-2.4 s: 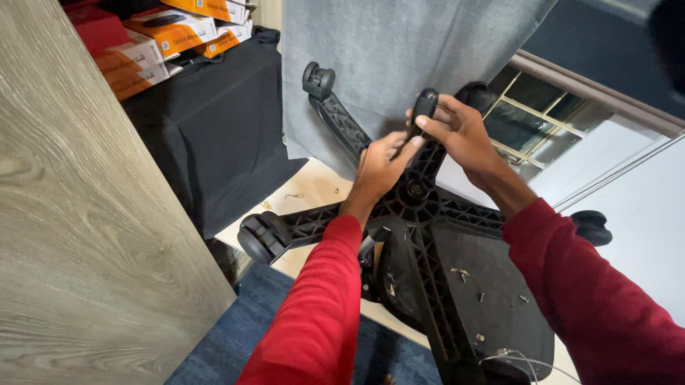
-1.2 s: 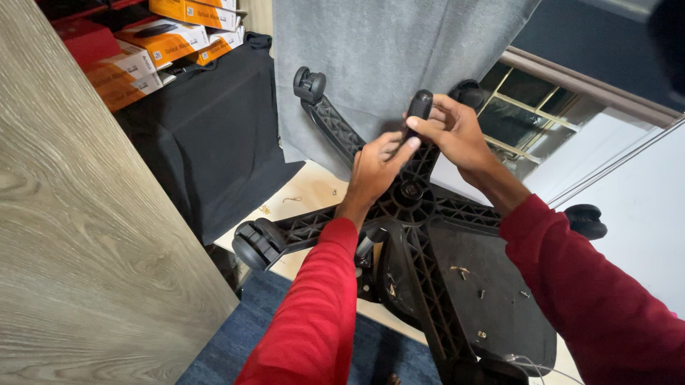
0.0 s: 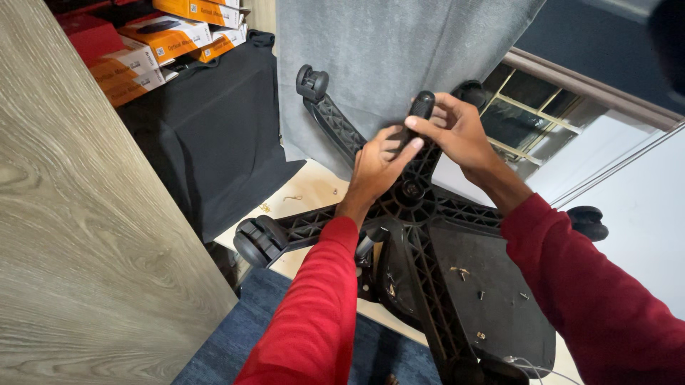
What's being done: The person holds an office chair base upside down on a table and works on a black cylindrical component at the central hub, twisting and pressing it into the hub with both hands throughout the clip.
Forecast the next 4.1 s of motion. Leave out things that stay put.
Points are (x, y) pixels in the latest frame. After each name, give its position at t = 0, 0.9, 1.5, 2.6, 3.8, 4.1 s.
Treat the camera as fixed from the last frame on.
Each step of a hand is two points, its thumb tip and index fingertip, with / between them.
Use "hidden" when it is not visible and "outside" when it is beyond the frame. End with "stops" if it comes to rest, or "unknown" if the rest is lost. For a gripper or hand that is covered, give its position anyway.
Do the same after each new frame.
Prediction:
black-handled screwdriver: (416, 121) (416, 122) (439, 110) (410, 126) stops
left hand: (420, 139)/(408, 124) (420, 139)/(411, 136) (388, 179)/(394, 158) (410, 141)/(406, 142) (410, 136)/(410, 138) (414, 143)/(402, 135)
right hand: (405, 119)/(407, 101) (399, 122)/(407, 112) (438, 100)/(449, 85) (395, 123)/(395, 110) (403, 126)/(401, 113) (401, 129)/(404, 117)

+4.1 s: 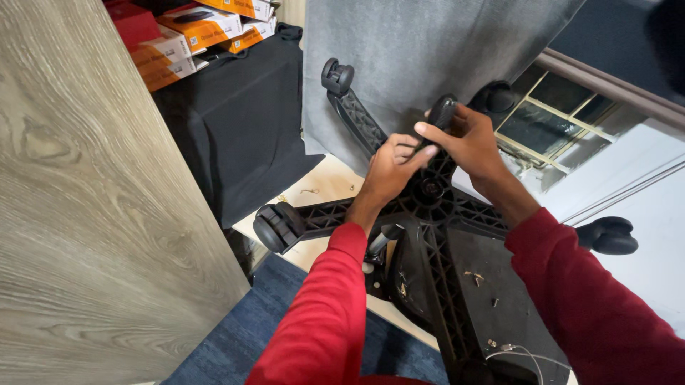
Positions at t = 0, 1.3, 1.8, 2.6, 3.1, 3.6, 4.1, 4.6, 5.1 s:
black-handled screwdriver: (433, 125) (436, 124) (438, 127) (429, 123) (430, 123) (433, 128) (440, 129) (448, 132) (446, 131)
left hand: (436, 142)/(424, 134) (427, 143)/(424, 144) (432, 150)/(424, 139) (421, 143)/(422, 141) (424, 146)/(425, 143) (431, 152)/(419, 150) (434, 154)/(422, 150) (436, 156)/(428, 151) (438, 157)/(430, 150)
right hand: (423, 128)/(427, 116) (430, 127)/(429, 110) (437, 128)/(435, 107) (437, 130)/(429, 114) (433, 134)/(428, 119) (424, 133)/(432, 123) (425, 135)/(432, 120) (431, 140)/(436, 128) (434, 138)/(435, 120)

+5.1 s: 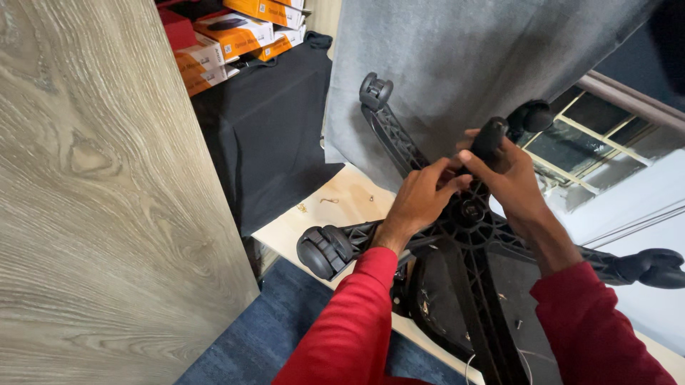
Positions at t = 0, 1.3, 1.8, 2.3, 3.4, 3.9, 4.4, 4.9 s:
black-handled screwdriver: (479, 149) (477, 149) (476, 148) (467, 149) (462, 145) (463, 144) (464, 148) (466, 151)
left hand: (471, 176)/(460, 167) (467, 170)/(459, 167) (459, 172)/(457, 167) (462, 179)/(449, 164) (455, 167)/(451, 165) (456, 172)/(449, 170) (459, 177)/(444, 166) (462, 174)/(447, 174)

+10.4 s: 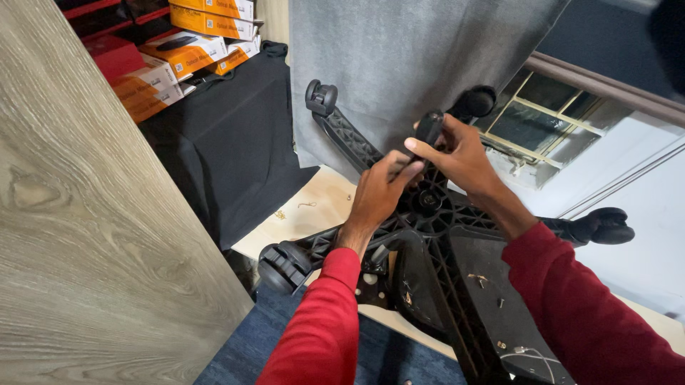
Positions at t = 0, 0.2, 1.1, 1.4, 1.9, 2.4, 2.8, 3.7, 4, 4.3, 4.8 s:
left hand: (419, 163)/(414, 165) (417, 161)/(409, 149) (420, 172)/(405, 160) (417, 162)/(415, 155) (416, 169)/(405, 163) (417, 171)/(402, 166) (412, 169)/(399, 161) (414, 169)/(401, 157) (415, 167)/(404, 160) (410, 164)/(405, 162) (411, 161)/(406, 155)
right hand: (411, 145)/(414, 133) (418, 143)/(412, 125) (412, 147)/(413, 128) (421, 142)/(415, 118) (408, 148)/(408, 130) (402, 150)/(406, 131) (406, 148)/(411, 132) (408, 152)/(406, 128) stops

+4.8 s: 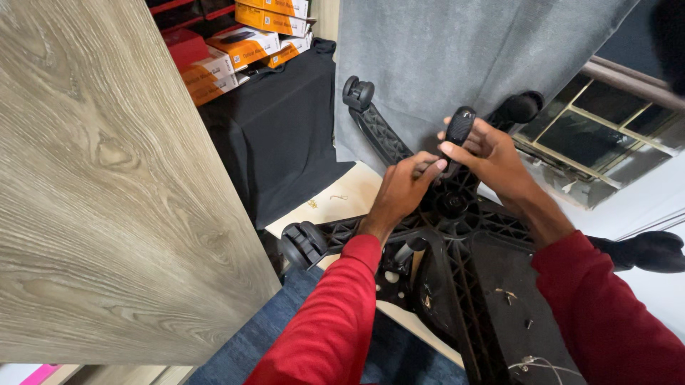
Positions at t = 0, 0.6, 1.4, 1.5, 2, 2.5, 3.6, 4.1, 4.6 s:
black-handled screwdriver: (455, 136) (455, 137) (449, 136) (451, 138) (458, 140) (465, 141) (466, 142) (471, 142) (466, 143)
right hand: (448, 149)/(445, 126) (449, 152)/(445, 129) (452, 151)/(447, 128) (443, 152)/(444, 134) (445, 151)/(448, 133) (449, 154)/(449, 133) (447, 152)/(453, 136) stops

